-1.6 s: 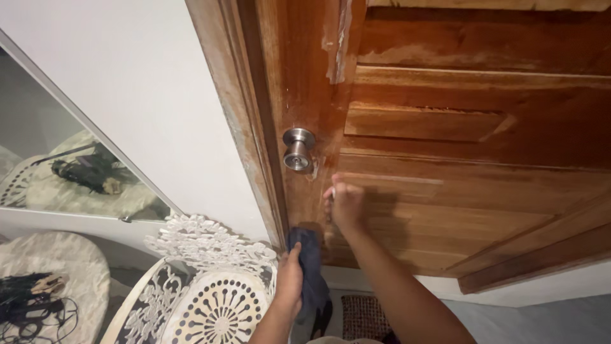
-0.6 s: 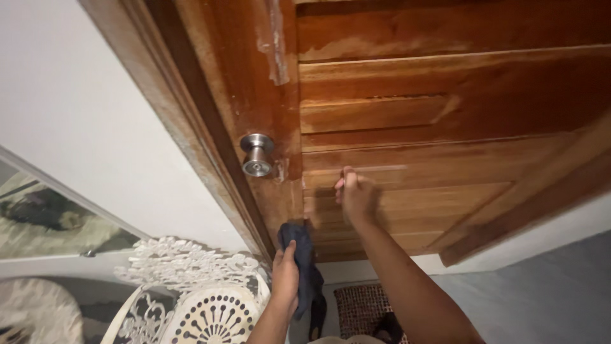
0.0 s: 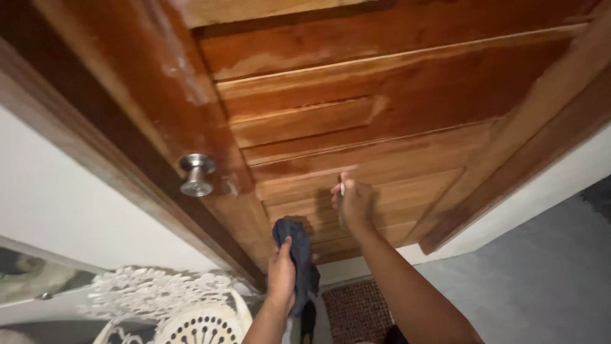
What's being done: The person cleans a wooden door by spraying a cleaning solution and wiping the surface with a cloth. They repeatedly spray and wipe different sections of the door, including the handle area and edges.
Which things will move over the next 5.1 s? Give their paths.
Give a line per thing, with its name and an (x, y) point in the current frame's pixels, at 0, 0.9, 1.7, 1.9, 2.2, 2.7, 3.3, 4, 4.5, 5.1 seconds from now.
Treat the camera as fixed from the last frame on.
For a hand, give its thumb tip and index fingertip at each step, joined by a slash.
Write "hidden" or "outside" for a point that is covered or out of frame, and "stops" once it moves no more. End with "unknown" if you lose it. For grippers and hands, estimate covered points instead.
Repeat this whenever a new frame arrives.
dark blue cloth: (300, 258) (378, 234) (398, 227) (395, 230) (388, 238) (376, 247) (362, 262) (333, 281) (284, 295) (234, 308)
small spray bottle with white nozzle: (342, 201) (424, 189) (472, 185) (469, 190) (447, 205) (430, 204) (404, 217) (363, 216) (301, 230) (251, 250)
left hand: (288, 239)/(300, 240) (366, 214)/(371, 212) (386, 206)/(389, 204) (384, 209)/(388, 207) (376, 217)/(380, 215) (364, 227)/(367, 226) (349, 242)/(352, 241) (314, 265)/(318, 261) (265, 277)/(272, 272) (215, 293)/(225, 286)
right hand: (346, 173)/(335, 191) (428, 161)/(416, 180) (485, 158)/(467, 171) (482, 164)/(466, 178) (452, 183)/(441, 193) (434, 177)/(423, 193) (403, 190)/(395, 208) (360, 189)/(354, 211) (296, 204)/(293, 226) (245, 227)/(245, 246)

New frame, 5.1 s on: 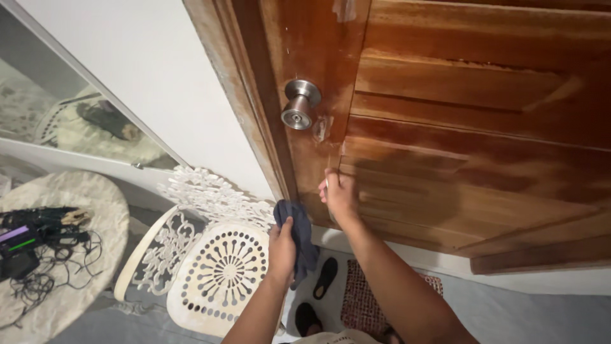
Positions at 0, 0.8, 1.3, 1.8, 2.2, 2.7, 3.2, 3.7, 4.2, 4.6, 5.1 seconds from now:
dark blue cloth: (300, 239) (368, 224) (427, 229) (443, 232) (358, 254) (238, 305) (240, 305) (249, 293) (247, 287) (247, 285) (245, 264)
small spray bottle with white nozzle: (327, 194) (435, 203) (518, 218) (563, 224) (407, 220) (252, 252) (247, 253) (253, 254) (253, 255) (251, 255) (248, 259)
left hand: (289, 219)/(296, 217) (362, 202)/(371, 210) (421, 207)/(427, 206) (438, 214)/(440, 216) (348, 241)/(352, 239) (221, 300)/(229, 292) (227, 304)/(234, 297) (238, 293)/(243, 286) (237, 288)/(242, 280) (238, 285)/(244, 280) (243, 269)/(249, 263)
right hand: (330, 171)/(323, 189) (436, 185)/(421, 195) (516, 199)/(503, 204) (565, 205)/(542, 211) (393, 217)/(389, 216) (254, 259)/(254, 247) (252, 256)/(252, 246) (257, 258)/(257, 250) (260, 258)/(256, 250) (258, 258)/(254, 249) (249, 257)/(249, 235)

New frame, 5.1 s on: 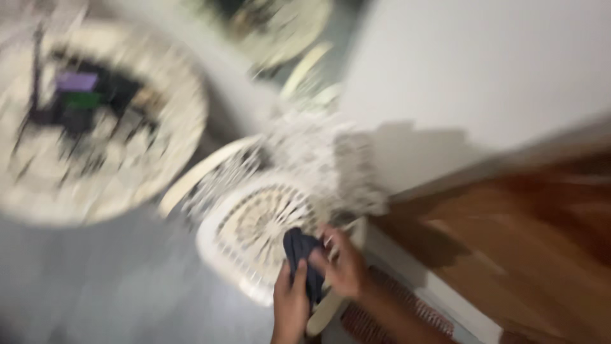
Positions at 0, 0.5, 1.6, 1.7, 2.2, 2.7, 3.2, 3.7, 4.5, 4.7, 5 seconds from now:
dark blue cloth: (305, 260) outside outside (593, 252) outside hidden outside outside outside outside outside
small spray bottle with white nozzle: (318, 261) (366, 307) hidden hidden hidden hidden hidden hidden hidden hidden hidden
left hand: (302, 265)/(305, 258) (502, 231)/(489, 202) (576, 222)/(559, 189) (596, 234)/(576, 200) outside outside outside outside outside outside outside
right hand: (315, 255)/(321, 227) outside outside outside outside unknown

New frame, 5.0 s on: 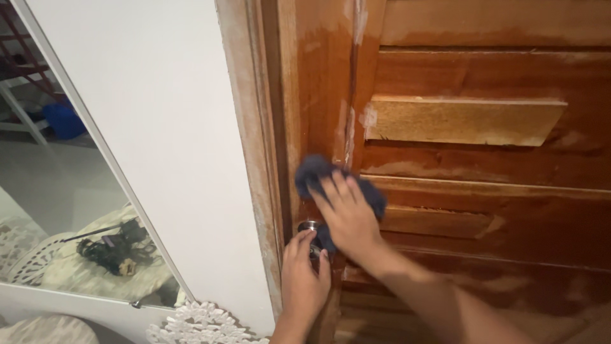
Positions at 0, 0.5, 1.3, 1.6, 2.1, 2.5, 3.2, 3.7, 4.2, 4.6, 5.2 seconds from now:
dark blue cloth: (334, 193) (334, 161) (346, 265) (341, 288) (373, 289) (406, 240) (415, 194) (517, 204) outside outside outside
left hand: (323, 252)/(312, 233) (322, 254)/(312, 234) (314, 284)/(299, 251) (322, 316)/(310, 296) (371, 286)/(369, 284) (410, 233)/(407, 225) (374, 216)/(368, 206) (475, 223)/(471, 201) (571, 231)/(569, 197) (576, 238)/(569, 194) (563, 262)/(554, 219)
right hand: (326, 213)/(317, 184) (333, 181)/(317, 150) (326, 289)/(327, 266) (322, 317)/(324, 290) (387, 302)/(381, 281) (409, 254)/(420, 221) (400, 210)/(394, 191) (514, 222)/(510, 209) outside outside (604, 227)/outside

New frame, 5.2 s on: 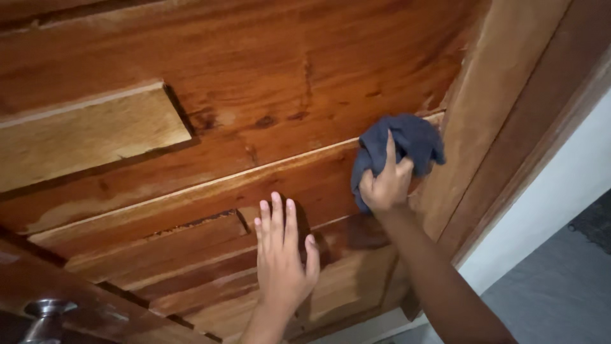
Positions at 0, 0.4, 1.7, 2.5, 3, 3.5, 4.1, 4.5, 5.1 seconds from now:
dark blue cloth: (397, 153) (383, 200) (385, 205) (320, 247) (294, 219) (309, 180) (331, 207) (350, 211) (398, 209)
left hand: (308, 237)/(286, 200) (311, 245)/(291, 209) (307, 239)/(283, 207) (280, 268)/(256, 236) (265, 268)/(244, 235) (262, 238)/(247, 207) (248, 249)/(218, 215) (253, 264)/(213, 234) (262, 301)/(234, 270)
right hand: (371, 170)/(391, 135) (369, 217)/(381, 193) (373, 214)/(369, 192) (301, 260)/(296, 245) (271, 239)/(264, 220) (303, 196)/(302, 160) (327, 227)/(319, 200) (320, 228)/(324, 200) (384, 224)/(395, 193)

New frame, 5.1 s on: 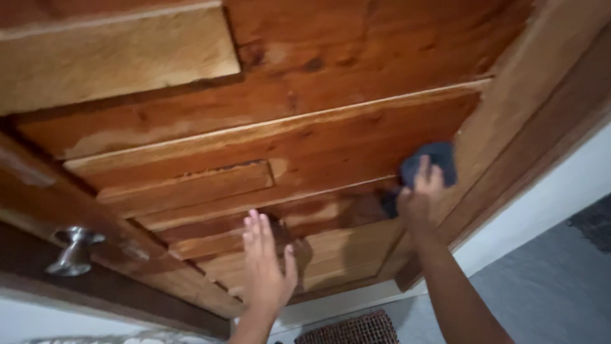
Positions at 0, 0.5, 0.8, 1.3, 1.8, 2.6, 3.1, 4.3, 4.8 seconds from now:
dark blue cloth: (425, 172) (357, 200) (254, 226) (212, 233) (306, 211) (380, 253) (406, 238) (407, 198) (371, 227)
left hand: (286, 247)/(261, 215) (279, 262)/(255, 240) (230, 274)/(209, 256) (198, 280)/(183, 262) (263, 260)/(247, 237) (380, 252)/(368, 230) (396, 236)/(391, 229) (391, 207)/(385, 203) (344, 217)/(336, 221)
right hand: (408, 187)/(425, 156) (326, 212)/(344, 185) (249, 255)/(233, 236) (211, 253)/(186, 240) (316, 232)/(304, 215) (391, 237)/(388, 225) (413, 231)/(411, 231) (416, 192)/(426, 179) (385, 210)/(390, 207)

